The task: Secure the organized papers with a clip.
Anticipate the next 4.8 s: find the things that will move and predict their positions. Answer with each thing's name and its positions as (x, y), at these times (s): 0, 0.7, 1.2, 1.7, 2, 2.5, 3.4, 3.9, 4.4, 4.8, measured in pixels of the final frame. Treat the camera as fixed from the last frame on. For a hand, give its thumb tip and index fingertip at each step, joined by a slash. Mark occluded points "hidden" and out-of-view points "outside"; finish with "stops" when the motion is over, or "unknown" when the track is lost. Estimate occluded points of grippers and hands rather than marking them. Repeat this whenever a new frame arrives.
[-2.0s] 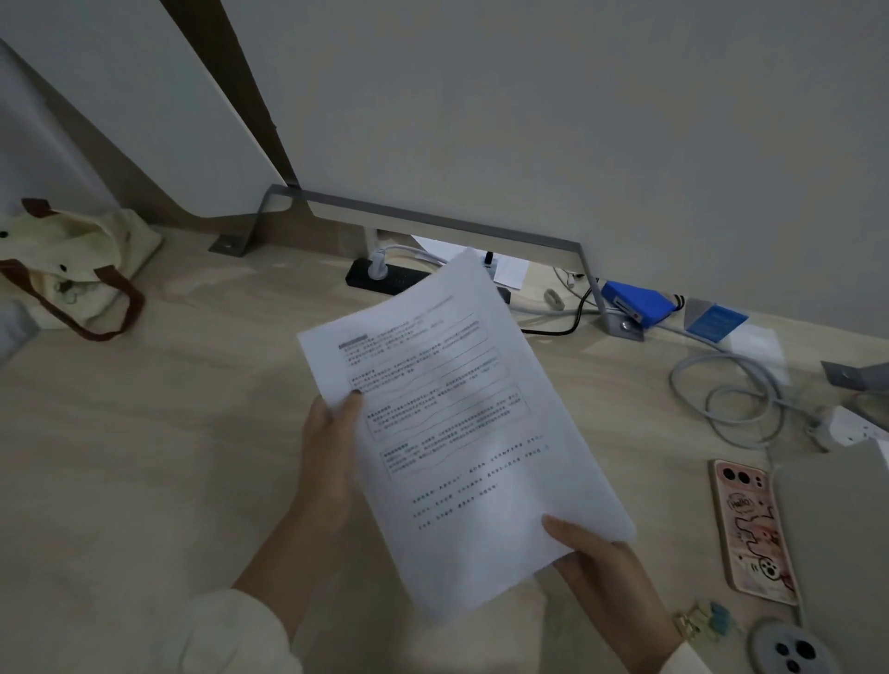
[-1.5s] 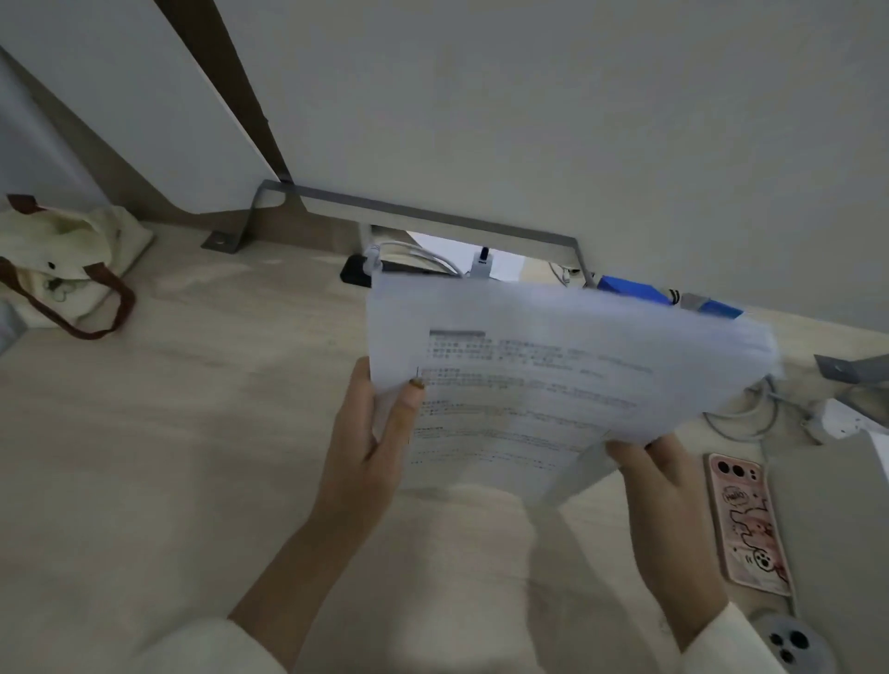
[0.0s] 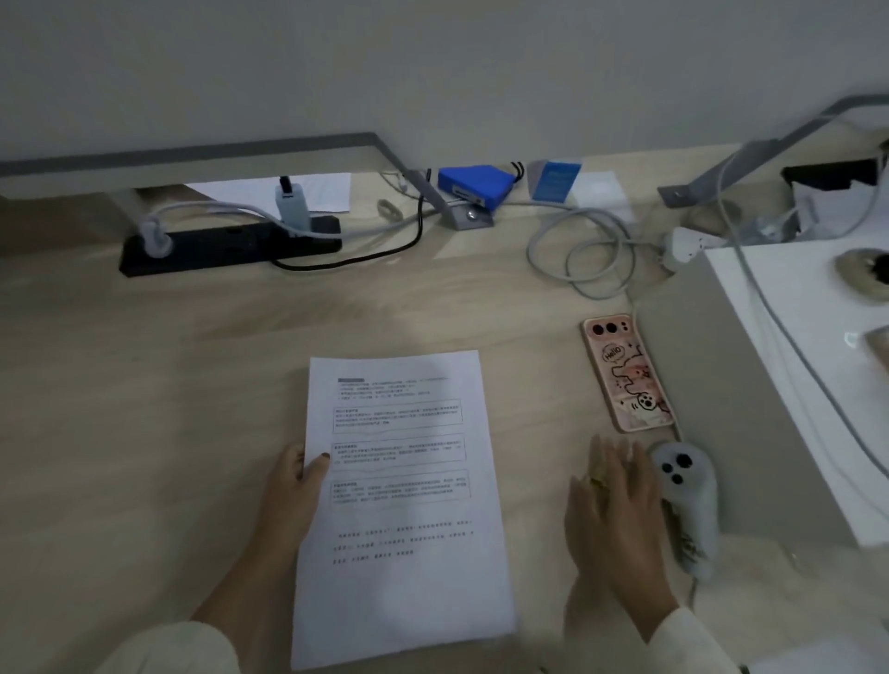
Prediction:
stack of printed papers: (400, 497) (332, 489) (311, 487) (318, 484) (318, 484) (318, 484) (318, 484) (315, 468) (309, 466) (311, 461)
teal binder clip: hidden hidden (446, 368) (359, 404) (314, 456) (264, 429) (267, 389) (264, 389) (253, 381) (220, 367)
left hand: (331, 453)/(332, 451) (248, 463)/(252, 457) (218, 464)/(223, 470) (294, 426)/(306, 435) (307, 442)/(313, 467) (258, 422)/(263, 440) (239, 401)/(200, 391) (223, 393)/(210, 399) (214, 383)/(221, 399) (217, 384)/(225, 394)
right hand: (582, 479)/(605, 441) (437, 397)/(448, 364) (455, 354)/(461, 370) (375, 396)/(372, 418) (322, 438)/(327, 449) (268, 407)/(260, 420) (273, 373)/(271, 381) (274, 373)/(264, 378) (262, 368)/(251, 369) (224, 355)/(221, 353)

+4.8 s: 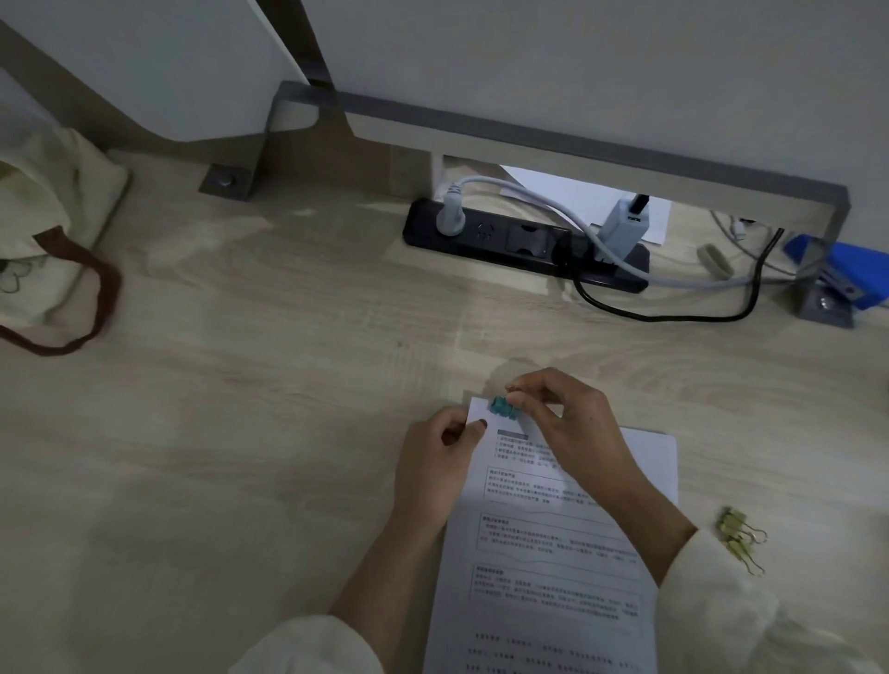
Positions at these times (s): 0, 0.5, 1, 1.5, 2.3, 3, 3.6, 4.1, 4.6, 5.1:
teal binder clip: (503, 407) (493, 397) (493, 406) (515, 434) stops
yellow binder clip: (732, 524) hidden hidden hidden (737, 532) (615, 455) (611, 423) (590, 416) (586, 426) hidden
left hand: (483, 417)/(483, 429) (487, 423)/(491, 433) (486, 426)/(487, 423) (480, 427)/(472, 419) (569, 444)/(569, 397) (603, 426)/(607, 446) (582, 408)/(578, 404) (564, 432)/(548, 415) (567, 430)/(565, 426) (615, 419)/(612, 386)
right hand: (510, 394)/(505, 389) (498, 381)/(492, 383) (493, 385)/(489, 393) (586, 374)/(569, 367) (741, 515)/(749, 538) (626, 446)/(621, 442) (620, 407)/(629, 399) (584, 402)/(606, 400) (581, 407)/(598, 394) (746, 453)/(736, 455)

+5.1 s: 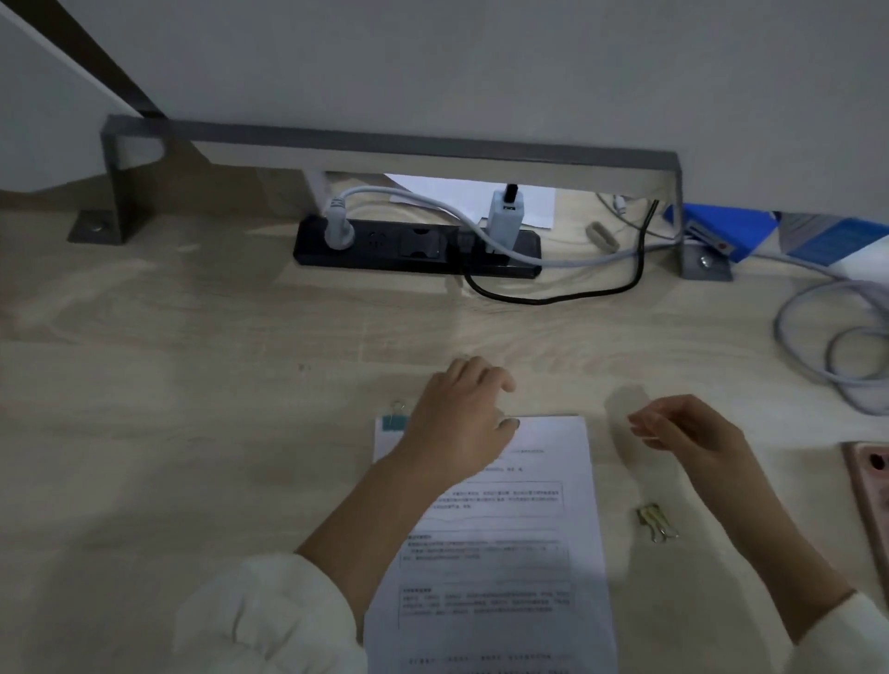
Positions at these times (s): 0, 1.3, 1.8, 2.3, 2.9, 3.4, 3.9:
stack of printed papers: (483, 549) (478, 589) (479, 593) (477, 597) (471, 594) (464, 558) (284, 486)
teal binder clip: (394, 421) (394, 421) (394, 421) (394, 421) (394, 421) (355, 442) (120, 356)
yellow binder clip: (651, 517) hidden (564, 462) (568, 475) (573, 473) (538, 407) (346, 313)
left hand: (518, 407)/(516, 374) (574, 476)/(569, 478) (553, 471)/(550, 434) (546, 469)/(542, 440) (540, 465)/(542, 448) (492, 408)/(508, 388) (225, 561)/(227, 481)
right hand: (645, 418)/(637, 421) (569, 474)/(580, 452) (564, 444)/(582, 435) (558, 448)/(574, 434) (566, 446)/(565, 433) (555, 608)/(543, 540) (347, 503)/(337, 461)

